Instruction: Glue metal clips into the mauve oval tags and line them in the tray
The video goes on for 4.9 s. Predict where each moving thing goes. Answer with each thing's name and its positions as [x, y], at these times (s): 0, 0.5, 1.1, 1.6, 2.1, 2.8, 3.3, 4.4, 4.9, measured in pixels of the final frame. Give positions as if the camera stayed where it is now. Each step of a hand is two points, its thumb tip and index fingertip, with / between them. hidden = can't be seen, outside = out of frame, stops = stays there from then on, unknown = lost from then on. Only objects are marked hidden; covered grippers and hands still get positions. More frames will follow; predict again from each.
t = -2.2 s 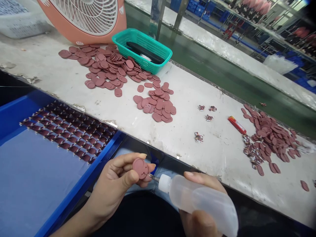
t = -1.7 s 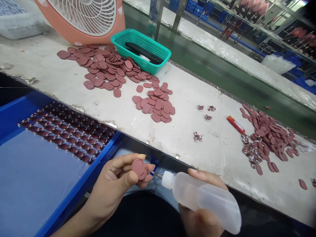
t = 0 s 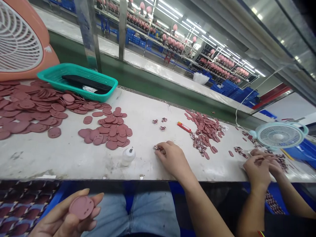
mauve oval tag: hidden [112, 212] [111, 224] [111, 220] [109, 221] [101, 233] outside [103, 227] [101, 228]
metal clip with mauve strap: [157, 148] [137, 192] [109, 228] [106, 225] [102, 228] outside hidden outside outside
right hand: [157, 150]/[155, 149] [147, 187]/[141, 182] [122, 225]/[118, 217] [121, 221]/[114, 218] [121, 222]/[111, 224] outside unknown

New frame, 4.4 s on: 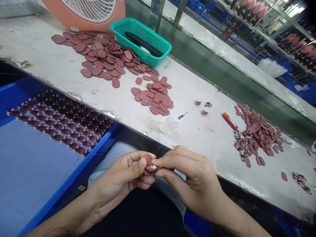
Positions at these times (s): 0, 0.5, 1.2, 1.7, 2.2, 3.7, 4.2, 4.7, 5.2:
clear plastic glue bottle: [169, 123] [169, 123] [169, 123] [169, 123] [169, 123] [169, 123] [169, 123] [169, 123] [179, 134]
mauve oval tag: [148, 163] [147, 163] [146, 163] [144, 162] [142, 152] outside outside outside hidden
metal clip with mauve strap: [152, 168] [151, 170] [151, 166] [149, 166] [148, 157] hidden hidden hidden hidden
left hand: [153, 159]/[153, 167] [151, 160]/[151, 168] [151, 161]/[152, 159] [150, 163]/[150, 158] [137, 146]/[147, 148] outside outside unknown
right hand: [157, 171]/[151, 169] [156, 174]/[151, 170] [154, 170]/[150, 164] [151, 170]/[147, 166] [152, 160]/[146, 154] unknown

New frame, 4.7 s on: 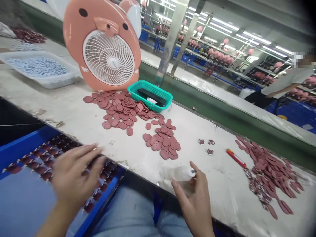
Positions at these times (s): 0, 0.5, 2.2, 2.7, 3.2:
clear plastic glue bottle: [178, 174] [196, 183] [200, 177] stops
mauve oval tag: hidden hidden hidden [154, 182] outside
right hand: [178, 179]/[190, 165] [187, 186]/[192, 175] [203, 126]/[203, 123] [210, 163]/[205, 159] outside/[201, 235]

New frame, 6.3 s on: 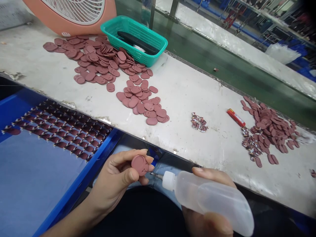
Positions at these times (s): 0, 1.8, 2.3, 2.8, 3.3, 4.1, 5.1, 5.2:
clear plastic glue bottle: hidden [188, 125] [180, 127] stops
mauve oval tag: [140, 165] hidden hidden [144, 157] [153, 176] [153, 173] [147, 201] [146, 198]
metal clip with mauve strap: hidden hidden hidden [203, 139] [167, 173] [163, 179] [154, 230] outside

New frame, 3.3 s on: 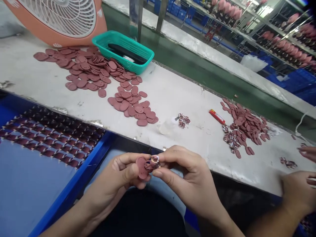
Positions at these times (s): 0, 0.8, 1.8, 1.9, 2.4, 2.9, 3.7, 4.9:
mauve oval tag: [142, 168] [142, 165] [135, 183] [134, 181] [136, 167] [137, 164] [134, 166] [122, 139]
metal clip with mauve strap: [154, 163] [150, 168] [140, 203] [139, 208] [141, 174] [143, 168] [140, 165] [117, 148]
left hand: [145, 163]/[149, 166] [143, 159]/[150, 161] [143, 196]/[147, 175] [140, 196]/[146, 175] [137, 167]/[145, 165] [140, 162]/[146, 164] [136, 160]/[142, 162] [122, 156]/[117, 153]

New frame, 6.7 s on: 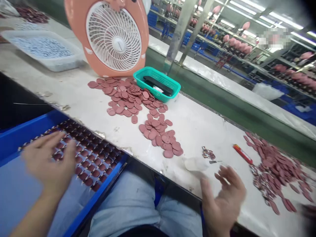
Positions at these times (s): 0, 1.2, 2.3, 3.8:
clear plastic glue bottle: [197, 164] [203, 187] hidden outside
mauve oval tag: hidden [178, 199] [167, 216] [165, 215]
right hand: [200, 178]/[227, 168] [185, 200]/[187, 184] unknown

